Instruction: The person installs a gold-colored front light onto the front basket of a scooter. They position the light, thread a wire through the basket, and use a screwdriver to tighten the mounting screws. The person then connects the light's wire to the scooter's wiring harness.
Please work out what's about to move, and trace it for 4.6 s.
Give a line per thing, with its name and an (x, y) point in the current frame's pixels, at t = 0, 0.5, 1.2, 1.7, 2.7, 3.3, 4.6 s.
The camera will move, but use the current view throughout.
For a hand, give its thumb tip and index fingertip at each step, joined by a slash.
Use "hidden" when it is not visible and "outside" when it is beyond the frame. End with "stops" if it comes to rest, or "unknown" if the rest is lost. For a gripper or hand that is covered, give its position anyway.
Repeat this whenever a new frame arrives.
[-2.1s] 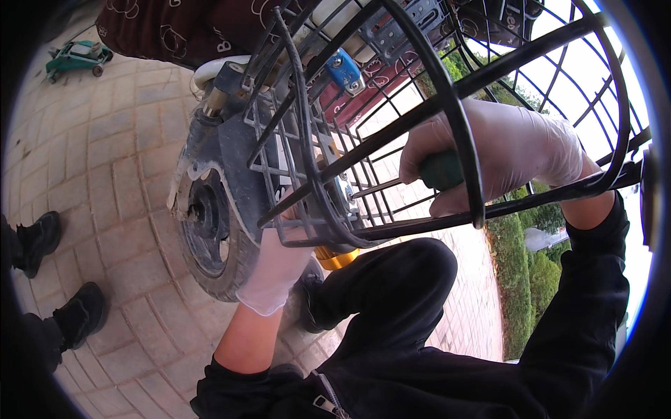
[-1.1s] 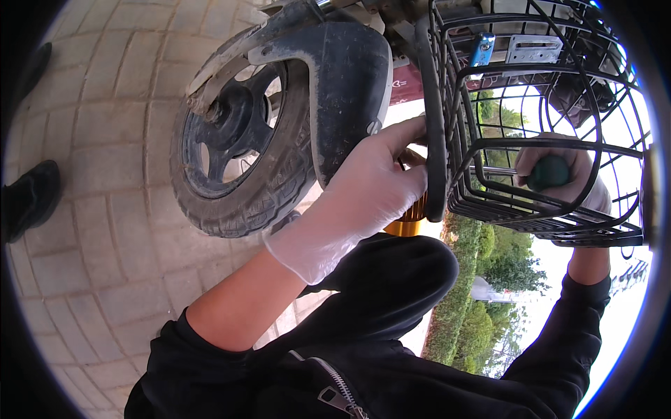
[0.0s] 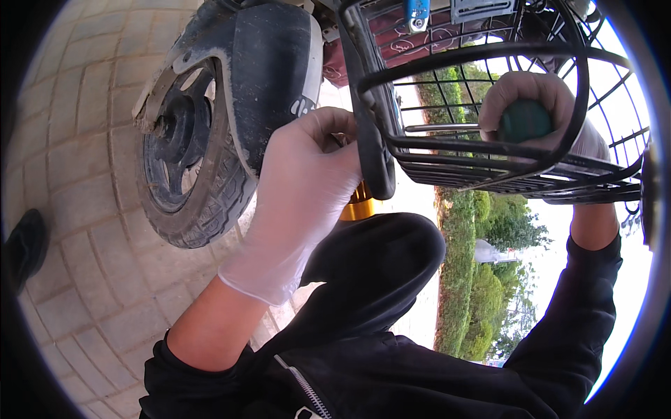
green-handled screwdriver: (518, 123) (518, 118) (513, 115) (506, 127) (513, 135) (503, 121) (561, 135)
gold front light with wire: (358, 204) (356, 200) (356, 202) (351, 193) (343, 194) (338, 191) (328, 184)
left hand: (377, 142)/(365, 136) (372, 143)/(363, 136) (363, 162)/(366, 144) (371, 223)/(365, 143) (367, 231)/(375, 151) (372, 231)/(360, 146) (342, 209)/(345, 140)
right hand: (505, 160)/(488, 125) (502, 161)/(488, 108) (504, 140)/(476, 123) (505, 168)/(484, 128) (518, 195)/(485, 142) (489, 161)/(475, 123) (540, 157)/(537, 121)

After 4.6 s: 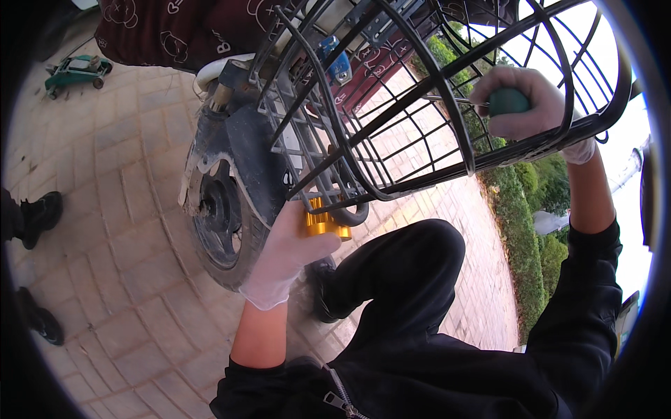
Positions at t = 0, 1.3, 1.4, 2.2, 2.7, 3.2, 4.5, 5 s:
gold front light with wire: (326, 222) (319, 220) (319, 220) (319, 220) (319, 220) (319, 220) (319, 207) (327, 215)
right hand: (492, 135)/(478, 103) (455, 150)/(443, 133) (478, 153)/(464, 126) (569, 117)/(547, 69) (503, 77)/(470, 51) (355, 165)/(341, 160) (371, 162)/(346, 169) (375, 171)/(351, 169)

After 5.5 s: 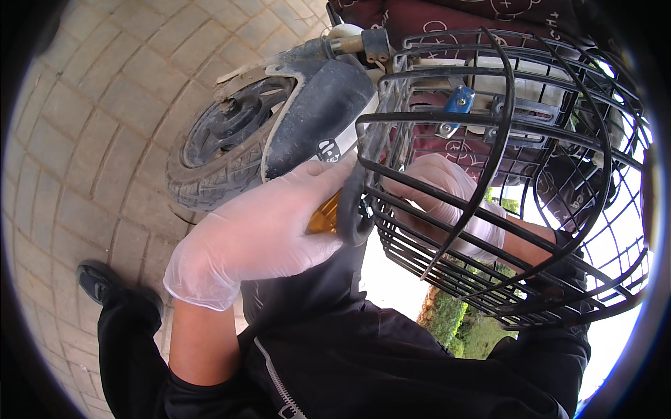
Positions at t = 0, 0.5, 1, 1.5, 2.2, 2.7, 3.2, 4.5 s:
gold front light with wire: (325, 215) (322, 210) (323, 217) (281, 228) (166, 263) stops
left hand: (341, 237)/(357, 166) (336, 236)/(354, 181) (334, 242)/(350, 190) (289, 253)/(286, 226) (297, 226)/(302, 223) (384, 192)/(381, 162) (375, 166)/(386, 152) (374, 172)/(393, 156)
right hand: (397, 220)/(383, 185) (398, 212)/(380, 161) (394, 213)/(387, 151) (398, 216)/(386, 155) (420, 204)/(407, 155) (412, 207)/(403, 185) (404, 205)/(399, 196) (404, 212)/(399, 209)

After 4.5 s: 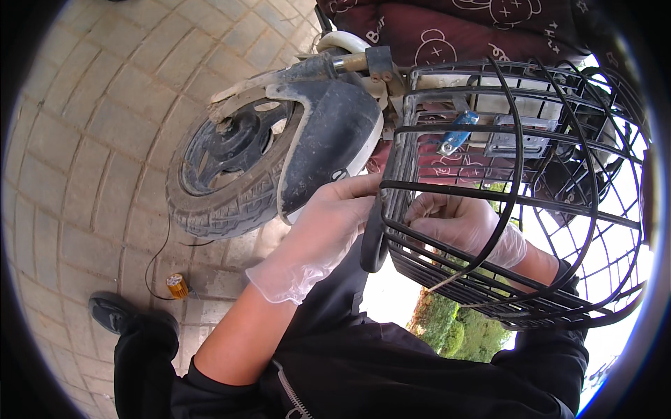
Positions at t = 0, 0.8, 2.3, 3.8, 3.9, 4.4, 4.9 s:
black wire basket: (514, 194) (514, 194) (514, 194) (519, 203) (519, 206) stops
left hand: (386, 201)/(400, 180) (387, 199)/(402, 186) (397, 212)/(395, 174) (402, 242)/(405, 184) (403, 242)/(405, 184) (408, 239)/(410, 185) (399, 243)/(402, 179)
right hand: (413, 233)/(407, 228) (416, 231)/(408, 225) (428, 228)/(412, 206) (410, 264)/(412, 248) (407, 273)/(415, 258) (401, 267)/(402, 250) (397, 258)/(404, 238)

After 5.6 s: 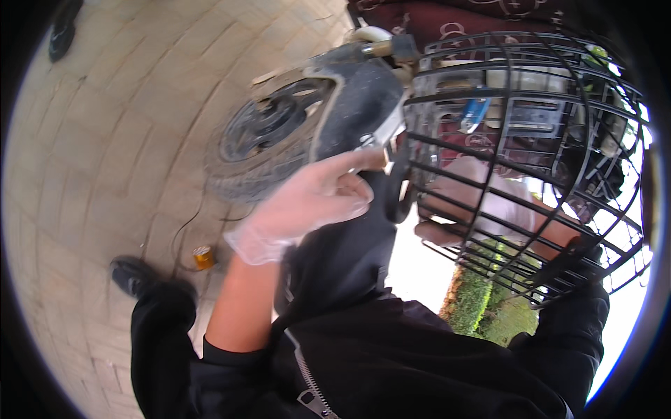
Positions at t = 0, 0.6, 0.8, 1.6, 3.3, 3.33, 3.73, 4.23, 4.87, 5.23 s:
gold front light with wire: (203, 257) hidden hidden (348, 210) (369, 206) (369, 206) (371, 196) (385, 199) (371, 199) (370, 198)
black wire basket: (524, 162) (488, 179) (520, 169) (527, 169) (536, 165) (536, 165) (535, 164) stops
left hand: (359, 210)/(371, 174) (216, 258)/(194, 252) (212, 256)/(196, 248) (356, 221)/(346, 175) (371, 239)/(380, 178) (372, 237)/(382, 176) (377, 222)/(386, 163) (370, 162)/(378, 140) (408, 163)/(429, 162) (404, 172)/(427, 166)
right hand: (435, 219)/(433, 199) (444, 221)/(443, 206) (439, 224)/(438, 211) (432, 225)/(433, 217) (433, 233)/(443, 221) (434, 233)/(443, 222) (430, 234)/(442, 225) (435, 245)/(454, 242) (439, 229)/(459, 227) (422, 222)/(428, 212)

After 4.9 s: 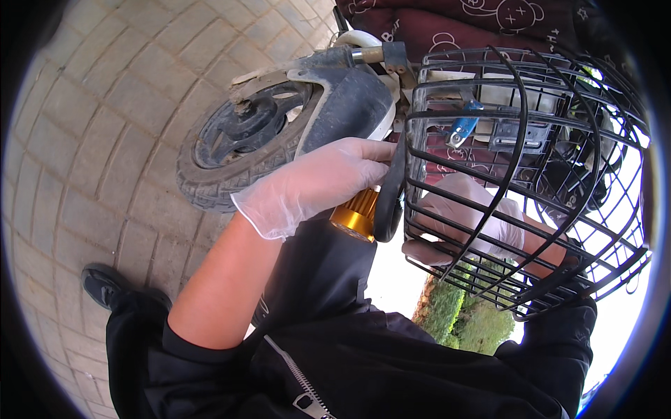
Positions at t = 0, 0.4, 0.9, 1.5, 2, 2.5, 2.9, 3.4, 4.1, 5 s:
left hand: (395, 177)/(416, 176) (391, 187)/(414, 180) (410, 169)/(416, 178) (401, 171)/(416, 169) (406, 171)/(414, 171) (401, 175)/(413, 177) (404, 170)/(414, 169) (406, 172)/(413, 169) (403, 169)/(413, 168) (408, 163)/(417, 170)
right hand: (428, 247)/(446, 243) (408, 238)/(415, 228) (418, 238)/(420, 231) (426, 228)/(429, 219) (428, 224)/(431, 214) (432, 214)/(435, 204) (439, 205)/(439, 194) (432, 208)/(432, 193) (430, 196)/(429, 187) (432, 199)/(428, 192)

